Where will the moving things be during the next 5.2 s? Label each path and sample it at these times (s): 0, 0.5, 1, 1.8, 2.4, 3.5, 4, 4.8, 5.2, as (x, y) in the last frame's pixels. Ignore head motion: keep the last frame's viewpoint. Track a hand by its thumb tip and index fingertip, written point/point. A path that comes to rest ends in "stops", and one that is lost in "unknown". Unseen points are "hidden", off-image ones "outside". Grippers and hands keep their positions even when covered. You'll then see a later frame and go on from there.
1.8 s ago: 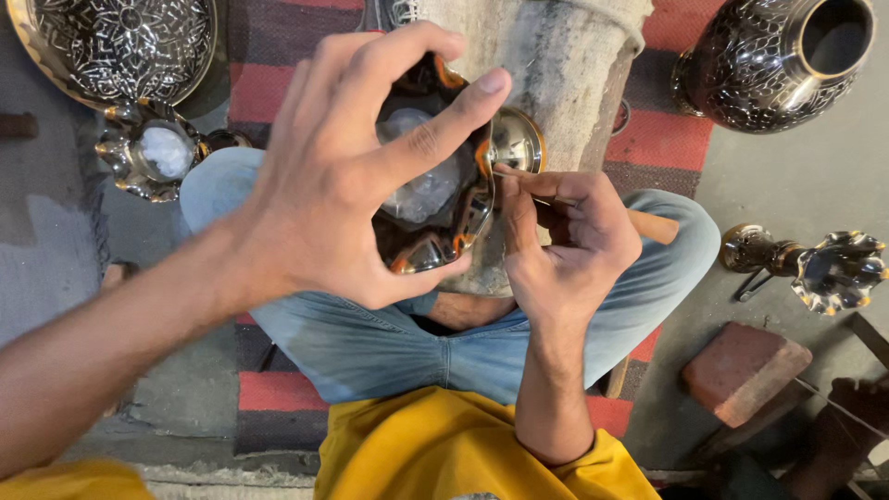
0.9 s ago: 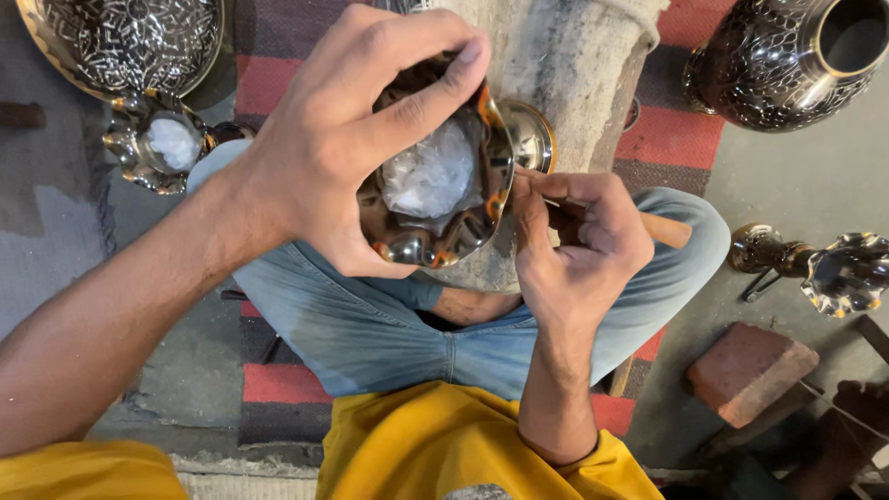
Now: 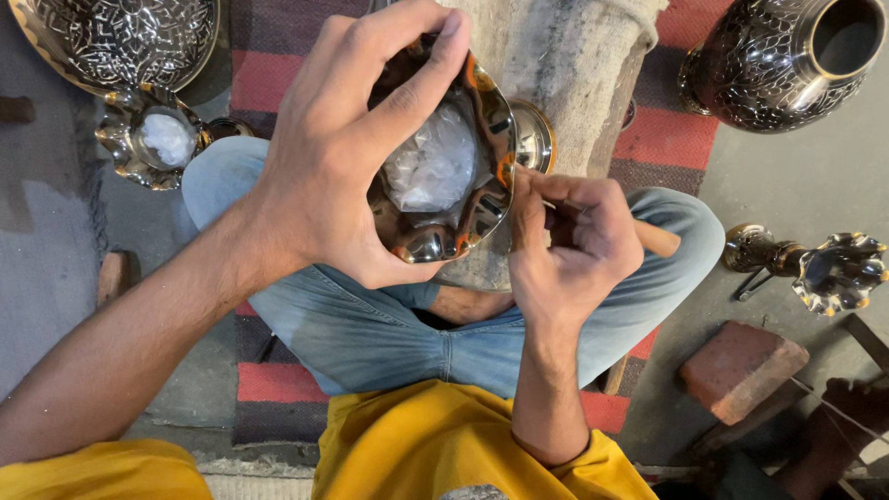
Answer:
dark metal vase with ruffled rim: (456, 157) (456, 155) (470, 167) (549, 182) (530, 198) (492, 152) (486, 154) (478, 147) (476, 147)
wooden-handled engraving tool: (596, 210) (587, 225) (595, 240) (666, 206) (669, 248) (565, 164) (577, 168) stops
left hand: (452, 238)/(463, 32) (453, 239)/(465, 28) (440, 259)/(450, 98) (484, 262)/(533, 159) (418, 222)/(459, 222) (410, 234)/(401, 178) (413, 223)/(398, 186) (401, 249)/(382, 142) (404, 245)/(381, 127)
right hand: (528, 182)/(549, 194) (527, 191)/(547, 200) (553, 212)/(573, 223) (611, 200)/(639, 193) (592, 243)/(608, 236) (510, 169)/(538, 142) (521, 171)/(549, 153) stops

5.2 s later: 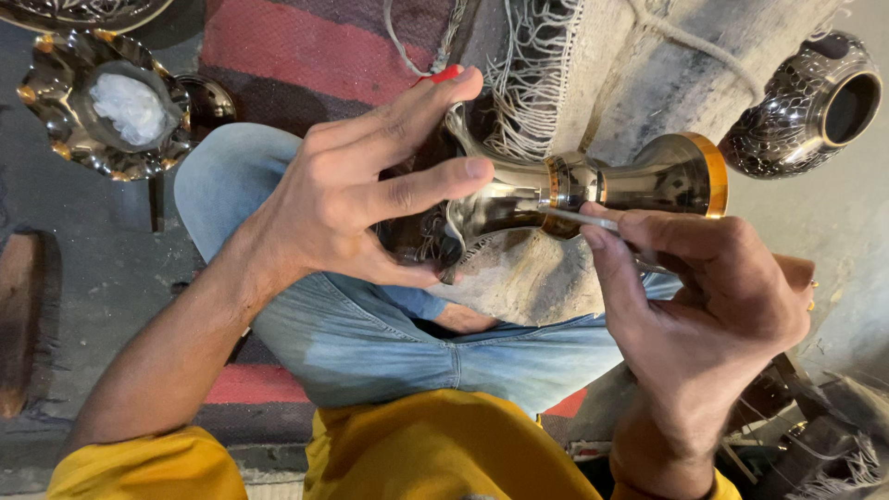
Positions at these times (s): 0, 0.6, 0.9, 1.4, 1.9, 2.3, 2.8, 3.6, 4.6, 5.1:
wooden-handled engraving tool: (674, 242) (670, 248) (669, 249) (667, 253) (668, 251) (667, 250) (662, 257) (660, 255) stops
left hand: (445, 273)/(486, 171) (450, 278)/(486, 123) (446, 279)/(472, 91) (419, 262)/(476, 188) (431, 270)/(483, 117) (436, 276)/(478, 84) (438, 287)/(480, 98) (446, 217)/(485, 230) (442, 289)/(497, 188) (449, 298)/(502, 171)
right hand: (604, 227)/(643, 217) (601, 231)/(647, 225) (596, 228)/(641, 229) (595, 229)/(636, 234) (590, 230)/(631, 234) (593, 225)/(631, 233) (590, 235)/(635, 235) (589, 236)/(629, 231) (582, 232)/(615, 239) (583, 220)/(617, 234)

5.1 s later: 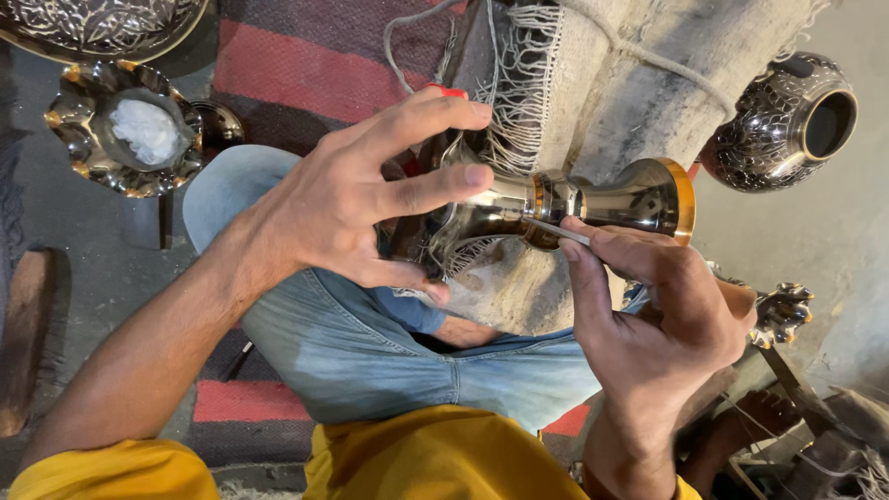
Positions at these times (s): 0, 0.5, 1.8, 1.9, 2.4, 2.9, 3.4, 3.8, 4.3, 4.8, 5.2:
left hand: (445, 308)/(491, 183) (449, 310)/(478, 127) (441, 288)/(489, 161) (436, 288)/(488, 165) (446, 290)/(482, 113) (448, 299)/(470, 91) (422, 256)/(477, 195) (421, 265)/(484, 148) (436, 276)/(481, 112) (443, 286)/(473, 90) (446, 285)/(467, 66)

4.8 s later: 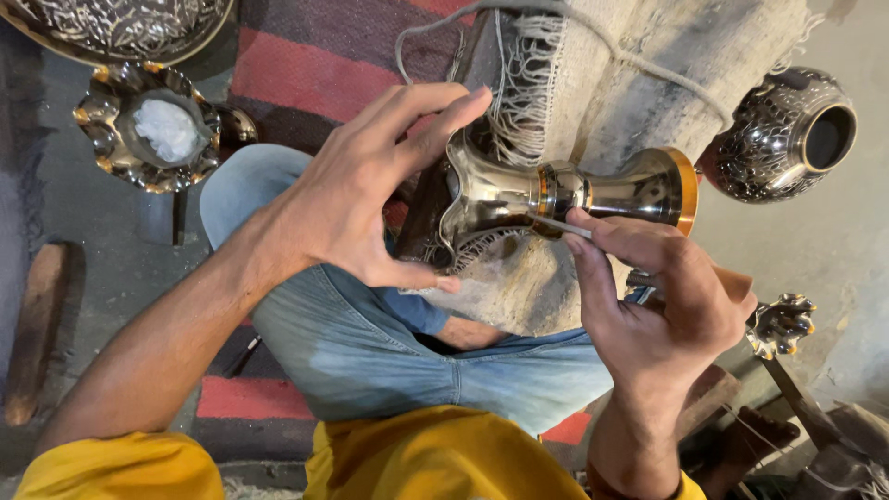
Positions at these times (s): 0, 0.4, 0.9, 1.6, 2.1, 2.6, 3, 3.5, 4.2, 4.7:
left hand: (447, 286)/(480, 96) (450, 285)/(475, 73) (447, 262)/(478, 192) (456, 266)/(478, 125) (456, 278)/(469, 91) (447, 287)/(495, 177) (442, 267)/(488, 181) (444, 261)/(494, 177) (437, 263)/(493, 139) (451, 268)/(493, 117)
right hand: (580, 230)/(606, 238) (578, 232)/(603, 236) (578, 226)/(603, 233) (575, 229)/(604, 234) (576, 227)/(602, 232) (564, 223)/(588, 215) (569, 221)/(585, 219) (565, 224)/(572, 218) (563, 229)/(573, 227) (568, 230)/(577, 224)

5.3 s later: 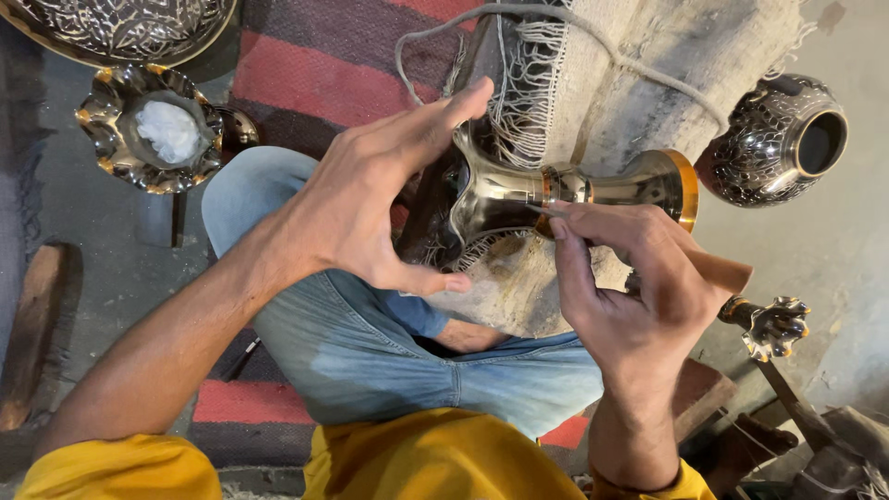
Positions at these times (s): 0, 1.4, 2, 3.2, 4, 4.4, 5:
left hand: (458, 278)/(481, 89) (453, 271)/(493, 133) (458, 276)/(479, 101) (439, 264)/(483, 196) (456, 268)/(494, 160) (455, 269)/(493, 136) (466, 269)/(477, 90)
right hand: (567, 233)/(578, 228) (571, 230)/(581, 220) (566, 230)/(576, 227) (563, 231)/(574, 229) (569, 221)/(581, 219) (572, 222)/(581, 215) (574, 214)/(586, 214)

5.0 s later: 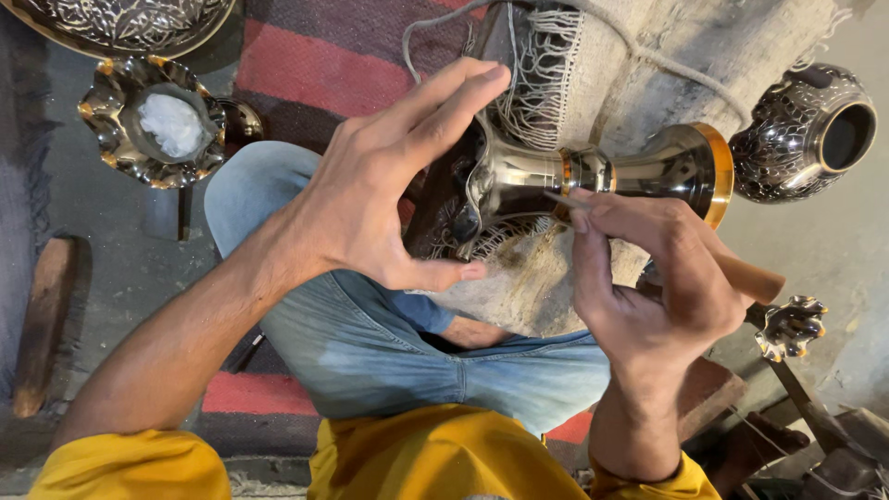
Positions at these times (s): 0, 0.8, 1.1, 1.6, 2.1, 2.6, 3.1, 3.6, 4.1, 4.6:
dark metal vase with ruffled rim: (578, 183) (579, 181) (579, 179) (579, 179) (581, 177) (581, 177) (585, 170) stops
left hand: (472, 267)/(486, 83) (456, 255)/(512, 173) (461, 258)/(513, 161) (469, 256)/(508, 127) (470, 261)/(504, 88) (465, 277)/(507, 183) (469, 256)/(514, 147) (477, 257)/(502, 114) (479, 267)/(490, 78) (476, 247)/(514, 144)
right hand: (586, 212)/(598, 213) (587, 206)/(601, 214) (589, 202)/(602, 203) (589, 206)/(601, 206) (584, 206)/(619, 188) (590, 212)/(688, 197) (594, 218)/(671, 189) (589, 215)/(679, 201) (593, 219)/(679, 190) (595, 207)/(655, 182)

